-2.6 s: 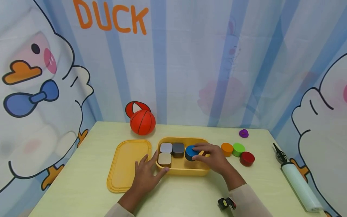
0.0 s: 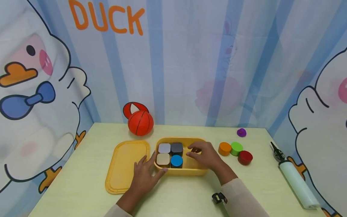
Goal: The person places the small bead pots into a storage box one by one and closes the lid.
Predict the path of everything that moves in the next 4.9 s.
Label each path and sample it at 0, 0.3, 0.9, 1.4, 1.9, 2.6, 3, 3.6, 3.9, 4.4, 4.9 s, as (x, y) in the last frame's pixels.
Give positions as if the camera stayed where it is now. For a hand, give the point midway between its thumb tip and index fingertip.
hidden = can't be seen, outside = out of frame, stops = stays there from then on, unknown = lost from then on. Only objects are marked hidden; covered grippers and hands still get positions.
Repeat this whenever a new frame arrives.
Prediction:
orange round bead pot: (224, 149) (224, 149) (224, 148) (224, 148) (224, 149) (224, 149) (223, 147) (219, 141) (215, 138) (202, 140) (194, 143)
right hand: (186, 148) (196, 143) (215, 140) (219, 144) (219, 145) (220, 146) (219, 144) (214, 139) (211, 138) (199, 139) (192, 142)

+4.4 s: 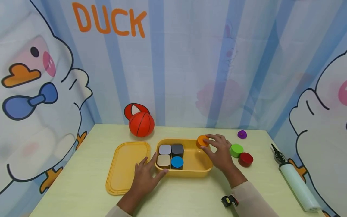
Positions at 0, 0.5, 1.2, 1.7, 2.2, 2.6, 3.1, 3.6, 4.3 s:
orange round bead pot: (203, 142) (195, 145) (191, 148) (189, 151) stops
right hand: (200, 141) (193, 143) (189, 146) (188, 148) (188, 149) (191, 145) (202, 142) (219, 141) (231, 144)

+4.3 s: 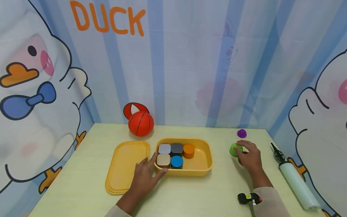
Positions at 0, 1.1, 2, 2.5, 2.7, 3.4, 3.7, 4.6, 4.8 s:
green round bead pot: (235, 149) (235, 149) (218, 144) (211, 143) (204, 146) (193, 157) (191, 160) stops
right hand: (230, 143) (231, 144) (215, 142) (207, 143) (201, 145) (191, 154) (189, 157) stops

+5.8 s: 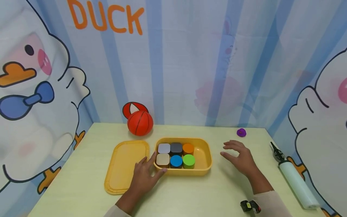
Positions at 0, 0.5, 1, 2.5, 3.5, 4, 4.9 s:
red round bead pot: (245, 158) (245, 158) (244, 157) (244, 156) (225, 144) (208, 144) (201, 151)
right hand: (218, 147) (230, 149) (237, 150) (238, 150) (220, 140) (205, 141) (197, 147)

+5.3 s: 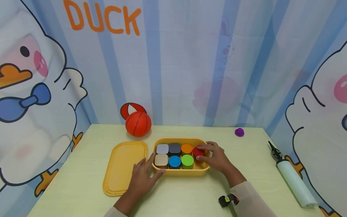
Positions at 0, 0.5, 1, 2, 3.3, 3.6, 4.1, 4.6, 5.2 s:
right hand: (195, 149) (195, 151) (194, 151) (187, 139) (132, 163) (131, 168) (134, 170) (132, 173) (131, 167)

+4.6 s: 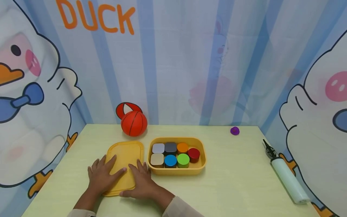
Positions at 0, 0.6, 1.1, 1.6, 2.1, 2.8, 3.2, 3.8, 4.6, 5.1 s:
yellow storage box lid: (122, 167) (120, 161) (122, 151) (141, 146) (159, 149) (167, 152) (167, 140) (174, 139) (177, 134) (179, 131)
left hand: (124, 158) (120, 153) (121, 147) (133, 143) (141, 136) (150, 141) (150, 136) (154, 132) (152, 126) (157, 126)
right hand: (128, 172) (127, 167) (135, 156) (157, 147) (174, 146) (182, 144) (188, 135) (195, 133) (201, 125) (203, 127)

